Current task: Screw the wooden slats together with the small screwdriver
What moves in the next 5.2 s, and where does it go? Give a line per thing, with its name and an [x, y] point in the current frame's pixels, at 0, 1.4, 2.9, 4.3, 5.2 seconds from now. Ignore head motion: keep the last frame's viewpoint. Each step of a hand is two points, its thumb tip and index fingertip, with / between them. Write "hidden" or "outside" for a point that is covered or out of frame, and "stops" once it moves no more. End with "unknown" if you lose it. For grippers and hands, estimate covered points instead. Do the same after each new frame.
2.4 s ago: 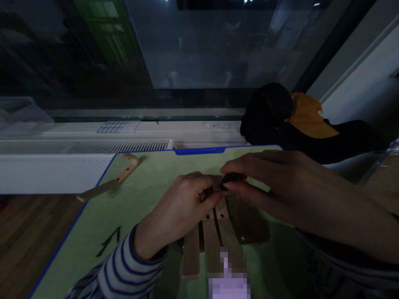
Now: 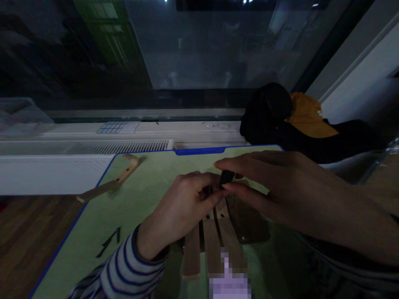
left hand: [221, 188]/[224, 193] [225, 193]/[229, 196] [225, 193]/[231, 188] [221, 192]/[224, 200] [224, 193]/[227, 196]
right hand: [232, 186]/[218, 171] [231, 188]/[229, 179] [236, 187]/[230, 177] [235, 188]/[224, 179] [236, 186]/[226, 182]

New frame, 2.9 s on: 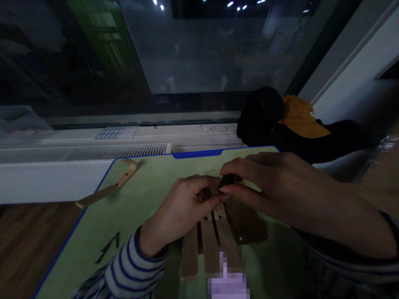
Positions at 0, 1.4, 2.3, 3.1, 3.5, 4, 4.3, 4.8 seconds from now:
left hand: [222, 194]/[227, 189] [218, 194]/[220, 201] [220, 194]/[223, 198] [220, 194]/[223, 194] [218, 194]/[219, 200] [219, 194]/[220, 196] [218, 194]/[216, 202] [218, 192]/[219, 195]
right hand: [231, 188]/[225, 178] [230, 189]/[219, 180] [230, 187]/[221, 183] [229, 189]/[217, 181] [228, 187]/[224, 184] [230, 190]/[217, 182] [229, 189]/[221, 180] [229, 188]/[215, 174]

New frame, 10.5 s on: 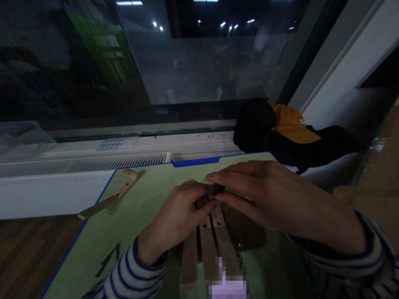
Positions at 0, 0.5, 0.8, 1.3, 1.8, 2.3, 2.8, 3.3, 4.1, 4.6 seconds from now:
left hand: [215, 198]/[216, 200] [215, 200]/[219, 204] [214, 199]/[215, 201] [213, 199]/[215, 205] [211, 199]/[213, 202] [214, 200]/[215, 207] [216, 201]/[218, 205] [214, 201]/[220, 198] [211, 196]/[220, 191] [212, 193]/[215, 196]
right hand: [221, 196]/[208, 185] [222, 197]/[217, 192] [221, 195]/[217, 191] [221, 196]/[214, 191] [221, 199]/[208, 190] [222, 197]/[215, 191] [221, 196]/[213, 190] [223, 197]/[221, 193] [219, 199]/[218, 189] [218, 199]/[218, 190]

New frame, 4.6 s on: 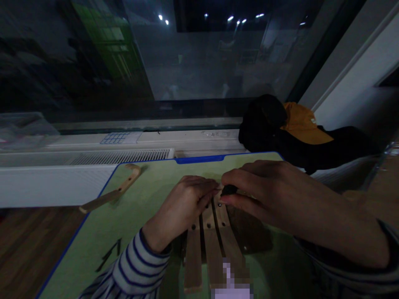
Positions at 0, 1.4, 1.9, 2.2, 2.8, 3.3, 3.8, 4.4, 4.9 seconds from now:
small black-handled screwdriver: [228, 191] [227, 190] [226, 186] [226, 186] [225, 184] [228, 182] [226, 183] [227, 181] [224, 185]
right hand: [225, 199]/[225, 190] [231, 197]/[224, 186] [228, 194]/[227, 188] [226, 195]/[226, 186] [222, 194]/[224, 182] [221, 192]/[228, 183] [227, 190]/[221, 182] [225, 191]/[226, 183] [227, 192]/[218, 181]

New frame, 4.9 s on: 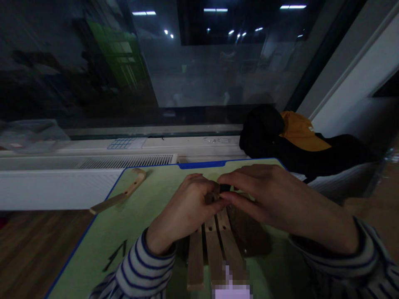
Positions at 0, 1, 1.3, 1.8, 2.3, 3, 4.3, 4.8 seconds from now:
right hand: [227, 195]/[219, 186] [229, 199]/[224, 192] [227, 197]/[226, 191] [229, 199]/[225, 194] [227, 199]/[225, 192] [229, 197]/[226, 192] [229, 197]/[221, 192] [228, 198]/[225, 193]

